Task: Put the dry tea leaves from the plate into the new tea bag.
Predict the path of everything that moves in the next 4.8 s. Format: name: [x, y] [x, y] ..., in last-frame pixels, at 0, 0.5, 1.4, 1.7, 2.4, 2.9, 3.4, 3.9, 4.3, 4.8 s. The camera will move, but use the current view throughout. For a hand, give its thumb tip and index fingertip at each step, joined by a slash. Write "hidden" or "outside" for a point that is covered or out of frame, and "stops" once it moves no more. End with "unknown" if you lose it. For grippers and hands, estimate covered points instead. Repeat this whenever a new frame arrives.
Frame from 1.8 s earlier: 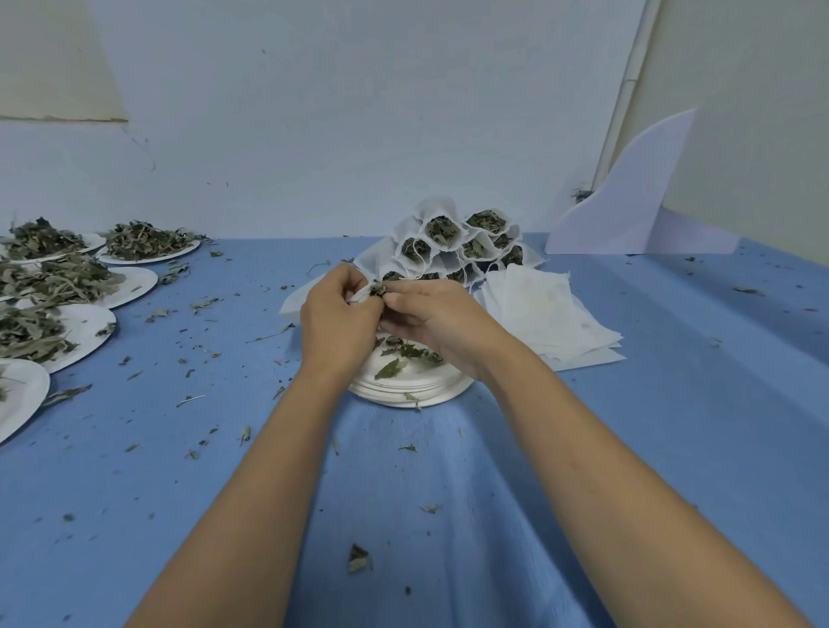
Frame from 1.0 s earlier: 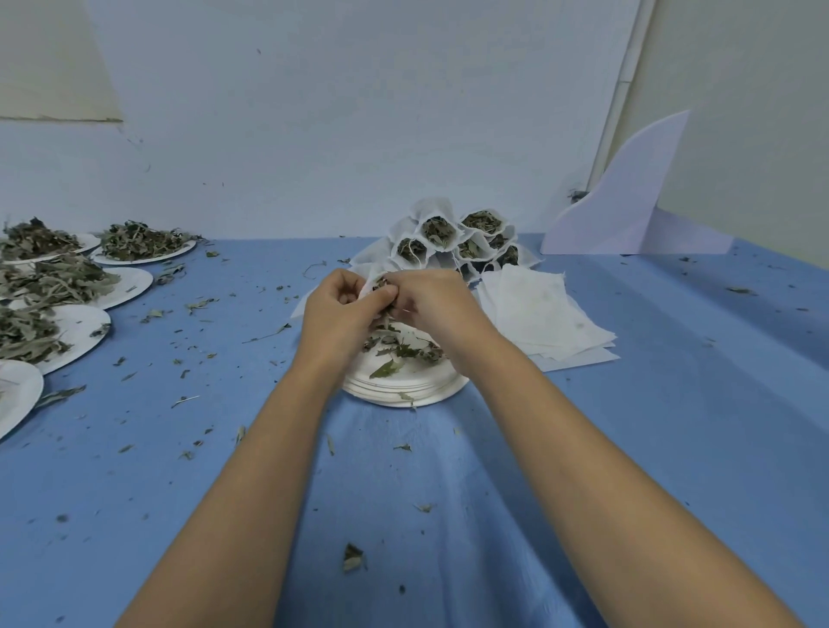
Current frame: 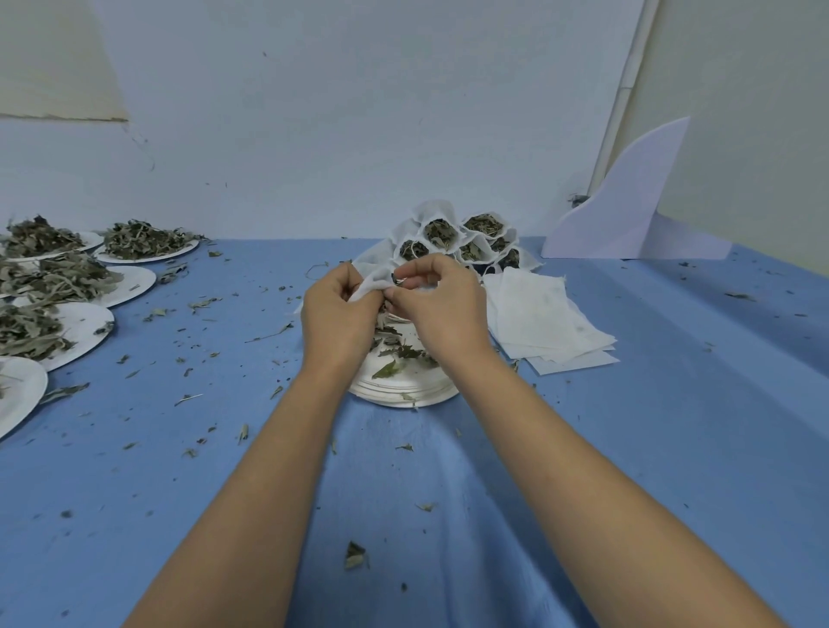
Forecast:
white drawstring tea bag: [372, 280] [388, 281] [362, 273] [390, 285] [342, 270] [332, 271] [327, 271] [327, 274] [329, 276] [332, 279]
bunch of dry tea leaves: [399, 351] [399, 351] [399, 351] [399, 351] [399, 351] [381, 326] [364, 329] [386, 328] [379, 338] [390, 341]
left hand: [382, 289]/[360, 302] [384, 302]/[377, 294] [359, 291]/[352, 293] [400, 314]/[389, 297] [334, 262]/[327, 278] [320, 268]/[313, 278] [313, 271]/[307, 279] [316, 273]/[309, 280] [318, 278]/[311, 283] [320, 282]/[314, 287]
right hand: [384, 289]/[394, 275] [397, 288]/[405, 285] [370, 307]/[393, 299] [403, 289]/[421, 292] [376, 363]/[422, 338] [384, 329]/[393, 317] [340, 341]/[341, 308] [374, 324]/[365, 305] [389, 335]/[364, 322] [409, 339]/[366, 329]

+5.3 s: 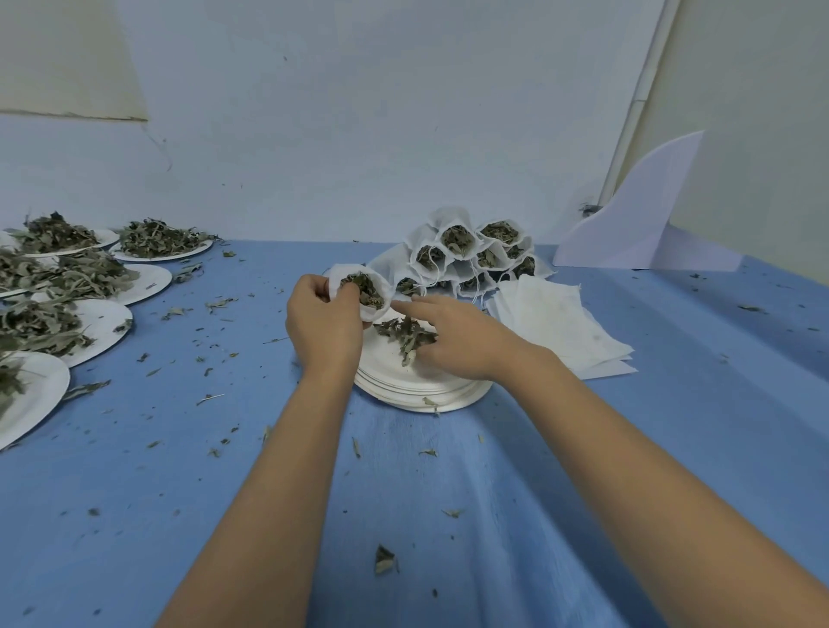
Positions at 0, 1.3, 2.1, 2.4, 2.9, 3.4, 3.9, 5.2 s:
white drawstring tea bag: [359, 286] [384, 291] [369, 270] [391, 281] [400, 289] [394, 286] [404, 302] [368, 278]
bunch of dry tea leaves: [405, 335] [440, 287] [431, 295] [417, 289] [422, 299] [423, 288] [430, 307] hidden
left hand: [347, 288]/[343, 291] [373, 278]/[369, 283] [424, 306]/[403, 302] [418, 293]/[393, 300] [425, 309]/[400, 306] [419, 301]/[395, 298] [406, 277]/[393, 299] [341, 301]/[341, 304]
right hand: [420, 343]/[386, 295] [422, 292]/[420, 275] [416, 299]/[410, 282] [420, 293]/[409, 288] [424, 296]/[412, 283] [417, 291]/[408, 291] [434, 284]/[422, 312] [406, 300]/[409, 306]

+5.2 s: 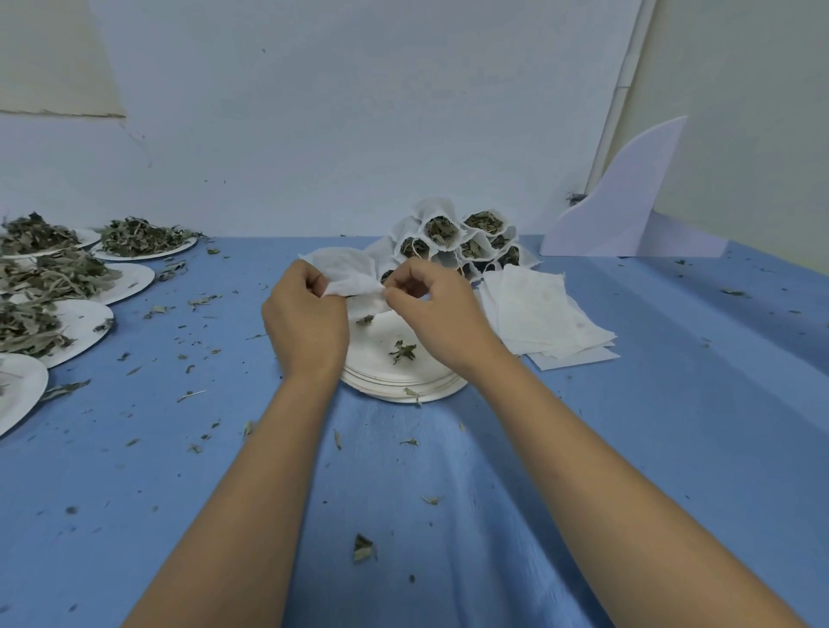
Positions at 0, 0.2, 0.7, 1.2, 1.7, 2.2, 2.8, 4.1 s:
white drawstring tea bag: [346, 271] [332, 263] [330, 268] [325, 268] [340, 272] [362, 263] [369, 264] [392, 174]
bunch of dry tea leaves: hidden hidden [333, 269] [329, 269] [343, 274] hidden hidden [399, 180]
left hand: [320, 294]/[319, 297] [332, 279]/[316, 290] [332, 265]/[310, 279] [326, 267]/[308, 280] [343, 270]/[321, 283] [378, 280]/[366, 273] [388, 287]/[378, 280] [369, 178]/[378, 161]
right hand: [384, 292]/[387, 297] [386, 305]/[376, 284] [409, 331]/[385, 334] [365, 308]/[351, 312] [401, 317]/[380, 318] [393, 271]/[377, 264] [401, 276]/[389, 263] [427, 176]/[399, 163]

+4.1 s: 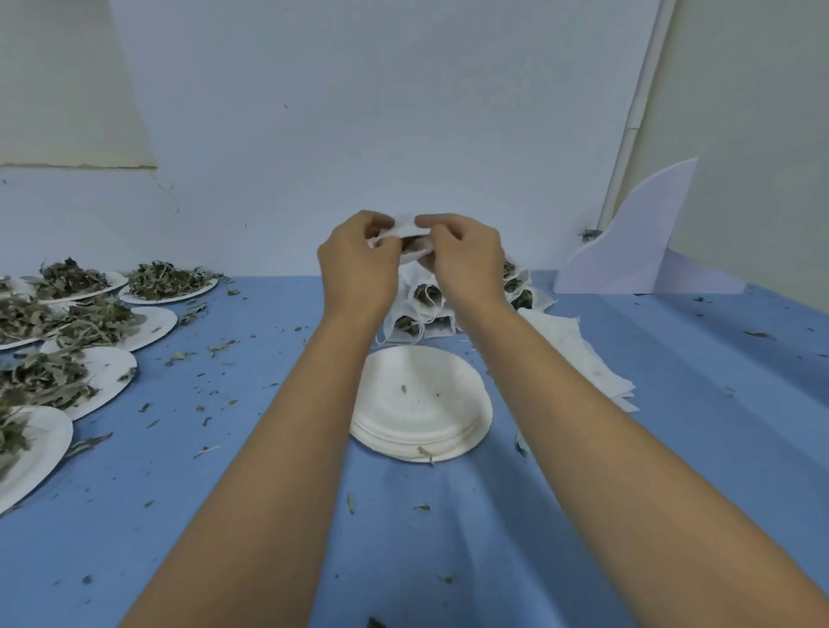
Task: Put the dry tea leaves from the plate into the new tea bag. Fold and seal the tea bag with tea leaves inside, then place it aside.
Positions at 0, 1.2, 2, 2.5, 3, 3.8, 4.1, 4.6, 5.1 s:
white drawstring tea bag: [405, 238] [466, 251] stops
white drawstring tea bag: hidden [523, 323] [451, 310] [394, 284] [375, 306] [409, 321] [423, 331] stops
bunch of dry tea leaves: [412, 243] [474, 256] stops
left hand: [383, 239]/[392, 222] [441, 275]/[463, 254] [411, 322]/[399, 284] [348, 290]/[351, 297] [407, 320]/[407, 328] [407, 321]/[418, 327] [409, 320]/[409, 339] [381, 335]/[391, 331] [329, 352]/[337, 328]
right hand: [440, 235]/[413, 223] [505, 329]/[531, 341] [502, 307]/[511, 319] [440, 299]/[444, 279] [413, 325]/[407, 336] [407, 356]/[418, 322] [402, 331]/[433, 322] [415, 342]/[450, 316] [422, 345]/[459, 321]

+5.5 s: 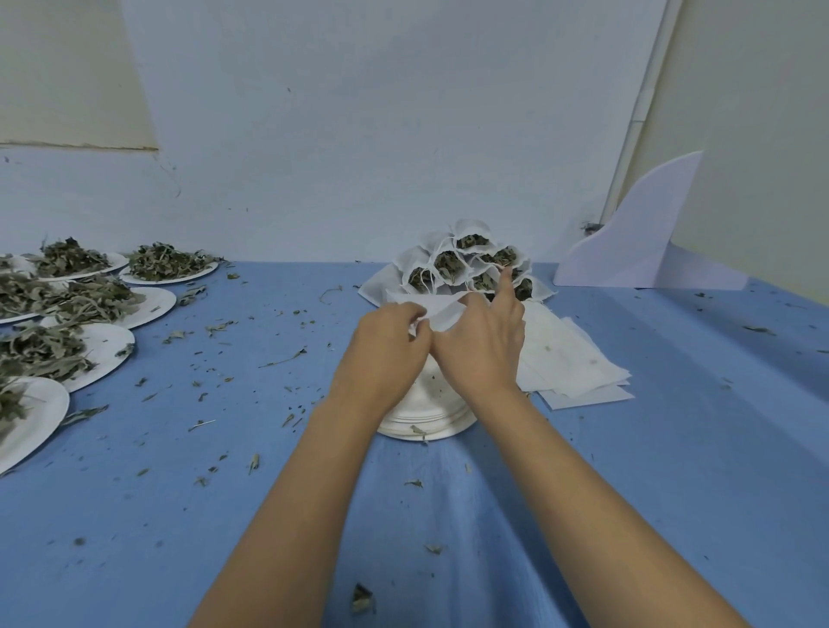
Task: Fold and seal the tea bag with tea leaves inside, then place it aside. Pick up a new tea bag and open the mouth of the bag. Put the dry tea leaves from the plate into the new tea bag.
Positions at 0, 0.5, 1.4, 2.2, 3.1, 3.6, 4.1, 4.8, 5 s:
white drawstring tea bag: [433, 308] [418, 310] [346, 300] [109, 211] [130, 223] [152, 223] [200, 186] [347, 275] [340, 287]
white paper plate: [170, 274] [170, 274] [170, 274] [170, 274] [170, 274] [205, 279] [264, 272] [409, 365] [405, 380]
bunch of dry tea leaves: [167, 262] [167, 262] [167, 262] [167, 262] [167, 262] [205, 269] [265, 262] [409, 353] [408, 362]
left hand: [421, 315]/[421, 302] [396, 315]/[404, 321] [310, 267]/[314, 276] [20, 164]/[30, 174] [45, 190]/[58, 200] [75, 189]/[86, 199] [116, 145]/[127, 156] [291, 260]/[296, 265] [284, 274]/[290, 277]
right hand: [416, 318]/[459, 305] [389, 322]/[433, 314] [355, 279]/[340, 285] [190, 265]/[196, 267] [269, 273]/[262, 265] [261, 282]/[259, 283] [332, 283]/[328, 280] [466, 348]/[484, 346] [471, 336]/[484, 344]

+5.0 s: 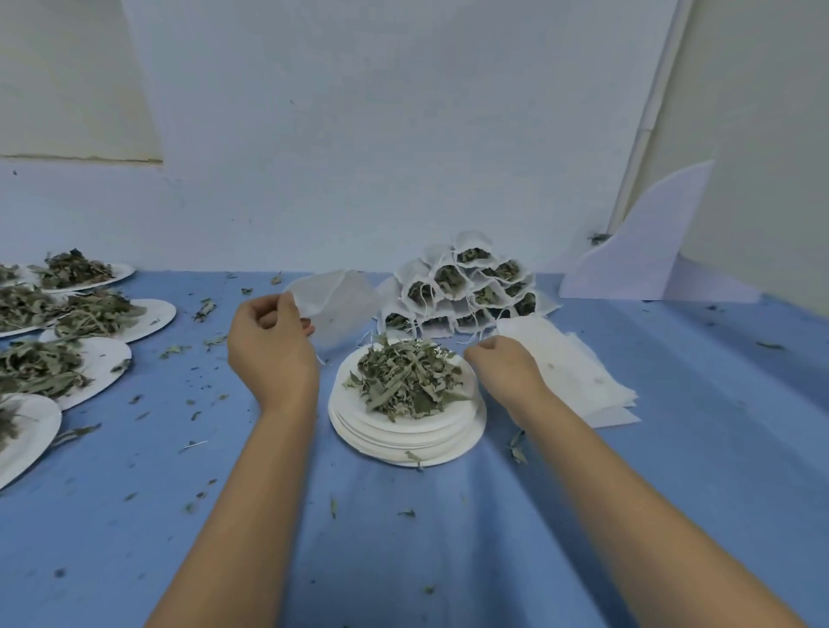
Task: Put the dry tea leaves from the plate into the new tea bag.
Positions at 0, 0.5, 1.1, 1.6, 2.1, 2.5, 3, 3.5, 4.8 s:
white drawstring tea bag: [334, 306] [336, 304] [337, 302] [345, 307] [342, 305] [349, 307] [364, 311] [361, 314] [321, 356]
bunch of dry tea leaves: [407, 377] [407, 377] [384, 390] [387, 386] [392, 388] [394, 389] [402, 360] [395, 351] [404, 369]
left hand: [277, 293]/[283, 297] [284, 297]/[290, 299] [293, 300]/[298, 301] [302, 306]/[306, 306] [296, 303]/[301, 303] [303, 304]/[308, 305] [324, 308]/[328, 307] [360, 321]/[367, 317] [406, 353]/[380, 347]
right hand: [470, 354]/[483, 364] [459, 332]/[449, 332] [358, 395]/[360, 358] [391, 371]/[380, 365] [367, 364]/[373, 303] [398, 384]/[386, 360] [419, 332]/[407, 315] [407, 334]/[394, 314] [408, 355]/[379, 341]

